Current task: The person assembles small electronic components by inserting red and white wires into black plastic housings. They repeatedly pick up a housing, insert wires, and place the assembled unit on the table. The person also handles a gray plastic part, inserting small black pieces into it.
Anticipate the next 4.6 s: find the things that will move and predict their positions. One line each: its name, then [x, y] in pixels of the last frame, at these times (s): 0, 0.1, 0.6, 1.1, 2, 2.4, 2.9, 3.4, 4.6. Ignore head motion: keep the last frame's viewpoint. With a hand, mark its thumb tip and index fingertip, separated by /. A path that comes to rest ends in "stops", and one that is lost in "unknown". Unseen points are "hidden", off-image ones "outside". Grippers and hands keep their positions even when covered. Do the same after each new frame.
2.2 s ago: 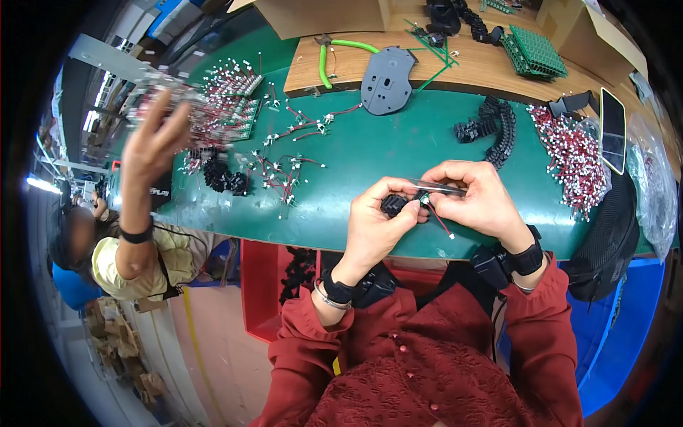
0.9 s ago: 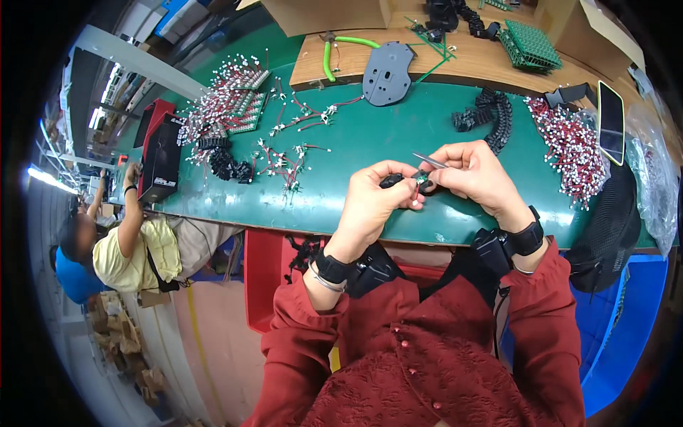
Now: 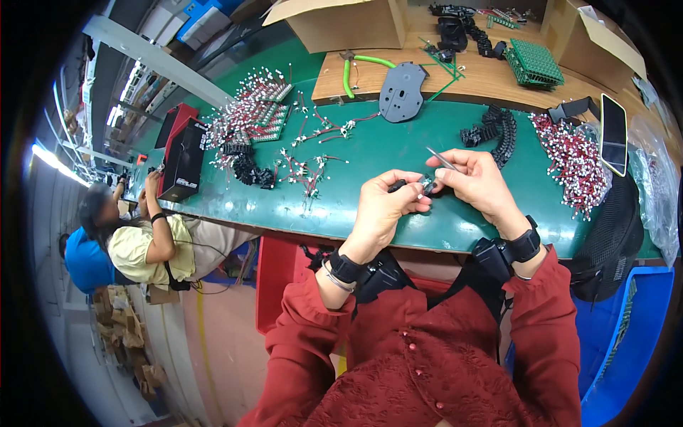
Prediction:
metal tweezers: [442, 160] [443, 159] [451, 156] [453, 150] [439, 163] [436, 167] [426, 164] [426, 164] [430, 171]
stack of black plastic housings: [396, 186] [395, 185] [388, 156] [378, 183] [396, 172] [389, 172] [386, 173] [388, 174] [397, 176]
black housing with wired board: [427, 185] [427, 183] [419, 160] [412, 160] [418, 166] [409, 165] [414, 165] [416, 163] [417, 169]
left hand: [417, 182]/[421, 178] [416, 181]/[420, 177] [408, 154]/[408, 144] [396, 179]/[390, 158] [420, 169]/[417, 159] [408, 167]/[411, 155] [404, 165]/[410, 155] [406, 164]/[410, 157] [418, 171]/[418, 164]
right hand: [438, 175]/[428, 167] [439, 172]/[430, 164] [446, 169]/[439, 163] [447, 160]/[450, 144] [440, 166]/[436, 157] [437, 171]/[431, 161] [442, 172]/[435, 161] [443, 173]/[437, 161] [445, 179]/[439, 169]

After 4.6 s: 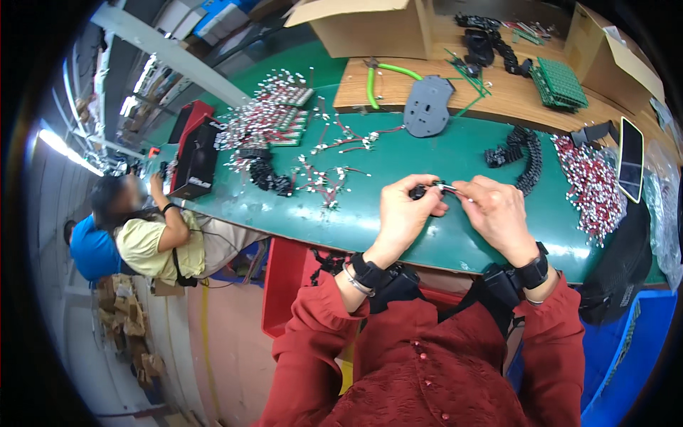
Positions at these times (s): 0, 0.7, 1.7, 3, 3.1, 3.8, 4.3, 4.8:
metal tweezers: [451, 190] [492, 179] [304, 172] hidden hidden [389, 130] [374, 168] [435, 176]
stack of black plastic housings: [417, 192] [405, 209] [319, 233] [341, 207] [343, 208] [363, 205] [356, 208] [389, 211]
left hand: [438, 188]/[438, 180] [397, 194]/[418, 181] [314, 231]/[310, 213] [336, 210]/[340, 191] [338, 211]/[342, 190] [367, 205]/[367, 186] [362, 211]/[356, 189] [402, 217]/[394, 192]
right hand: [465, 199]/[460, 188] [474, 179]/[478, 171] [305, 184]/[305, 174] [391, 163]/[389, 157] [394, 158]/[392, 152] [384, 141]/[394, 135] [379, 178]/[383, 165] [423, 191]/[416, 190]

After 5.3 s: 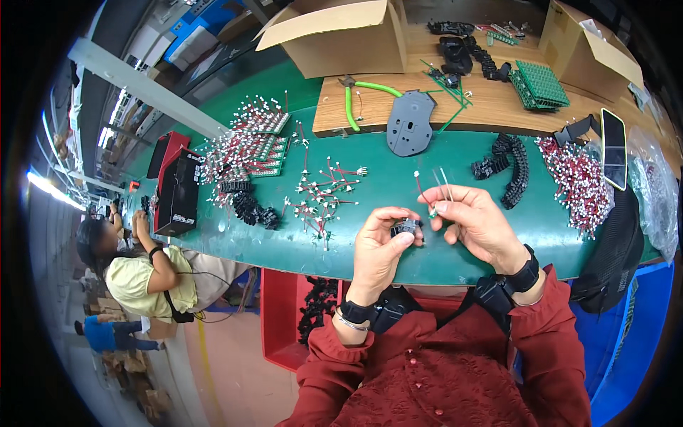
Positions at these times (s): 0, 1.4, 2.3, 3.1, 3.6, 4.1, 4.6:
metal tweezers: [444, 188] hidden hidden [455, 229] stops
stack of black plastic housings: [404, 228] [407, 228] [410, 232] [413, 237] [417, 238] [410, 232] [410, 233]
small circuit board with red wire: [431, 209] [426, 221] [424, 225] [423, 228] [430, 229] [426, 224] [425, 228]
left hand: [411, 238]/[403, 211] [414, 234]/[414, 209] [425, 239]/[419, 213] [427, 237]/[422, 215] [431, 239]/[426, 219] [423, 241]/[416, 211] [423, 245]/[411, 220]
right hand: [437, 205]/[423, 201] [433, 219]/[426, 214] [429, 225]/[425, 218] [430, 229]/[430, 223] [435, 231]/[437, 227] [432, 226]/[431, 223] [429, 232]/[430, 227]

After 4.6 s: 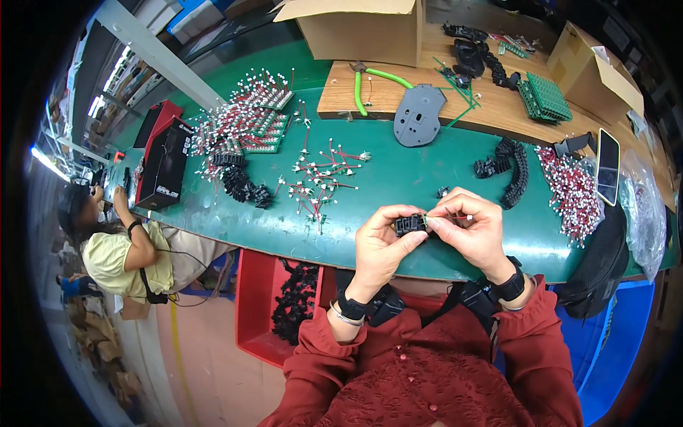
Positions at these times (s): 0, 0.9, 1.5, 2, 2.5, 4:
stack of black plastic housings: [410, 224] [409, 230] [406, 229] [401, 218] [391, 221] [392, 213]
small circuit board with red wire: [428, 219] [427, 220] [423, 219] [414, 209] [410, 211] [415, 187]
left hand: [423, 237]/[413, 211] [423, 241]/[413, 218] [424, 238]/[412, 215] [414, 228]/[403, 206] [406, 233]/[389, 209] [410, 223]/[395, 201]
right hand: [431, 223]/[433, 219] [428, 226]/[432, 223] [427, 223]/[431, 223] [419, 214]/[419, 212] [415, 212]/[415, 207] [412, 180]/[415, 177]

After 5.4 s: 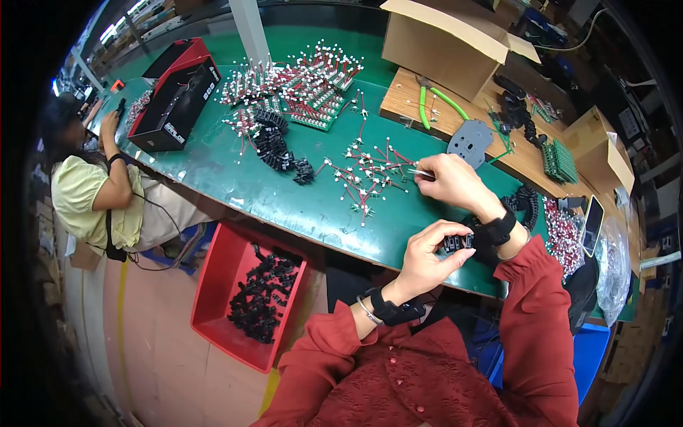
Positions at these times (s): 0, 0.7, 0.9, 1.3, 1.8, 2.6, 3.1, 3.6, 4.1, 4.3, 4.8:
metal tweezers: [423, 173] [457, 183] [484, 211] [506, 246] [507, 254] [507, 253] [502, 264] [508, 268] [510, 276] [505, 273] [508, 268]
stack of black plastic housings: [458, 243] [454, 240] [454, 238] [452, 241] [457, 249] [458, 255] stops
small circuit board with red wire: hidden [450, 187] [474, 205] [480, 238] [482, 249] [479, 257] stops
left hand: [467, 252]/[468, 233] [465, 251]/[464, 229] [464, 250]/[461, 227] [459, 254]/[459, 230] [461, 263]/[465, 238] [463, 272]/[466, 248] stops
right hand: [421, 179]/[421, 176] [453, 194]/[451, 195] [477, 200]/[473, 201] [486, 244]/[488, 237] [483, 252]/[491, 243] [481, 264]/[487, 258] [479, 259]/[490, 253] [480, 260]/[488, 253] [479, 267]/[488, 261] [475, 264]/[483, 259] [477, 262]/[484, 255]

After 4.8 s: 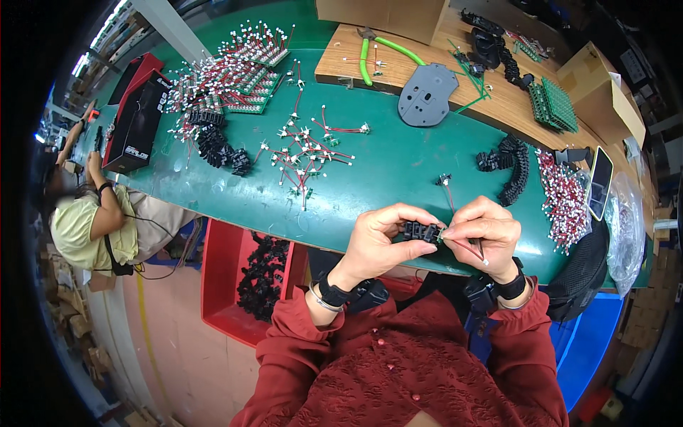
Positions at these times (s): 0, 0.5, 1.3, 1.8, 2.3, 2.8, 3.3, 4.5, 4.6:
metal tweezers: [480, 248] [483, 248] [477, 258] [476, 256] [472, 239] [477, 228] [477, 235] [472, 235] [471, 235]
stack of black plastic housings: [420, 232] [421, 234] [421, 237] [421, 234] [418, 227] [409, 226] [403, 227] [398, 227] [398, 227]
small circuit board with red wire: [441, 236] [443, 240] [441, 244] [440, 241] [443, 231] [440, 228] [440, 224] [440, 216] [439, 215]
right hand: [441, 240]/[445, 234] [442, 243]/[447, 238] [443, 244]/[444, 240] [442, 244]/[446, 239] [440, 231]/[445, 222] [444, 230]/[445, 218] [442, 228]/[447, 218] [438, 222]/[446, 215] [438, 221]/[446, 215]

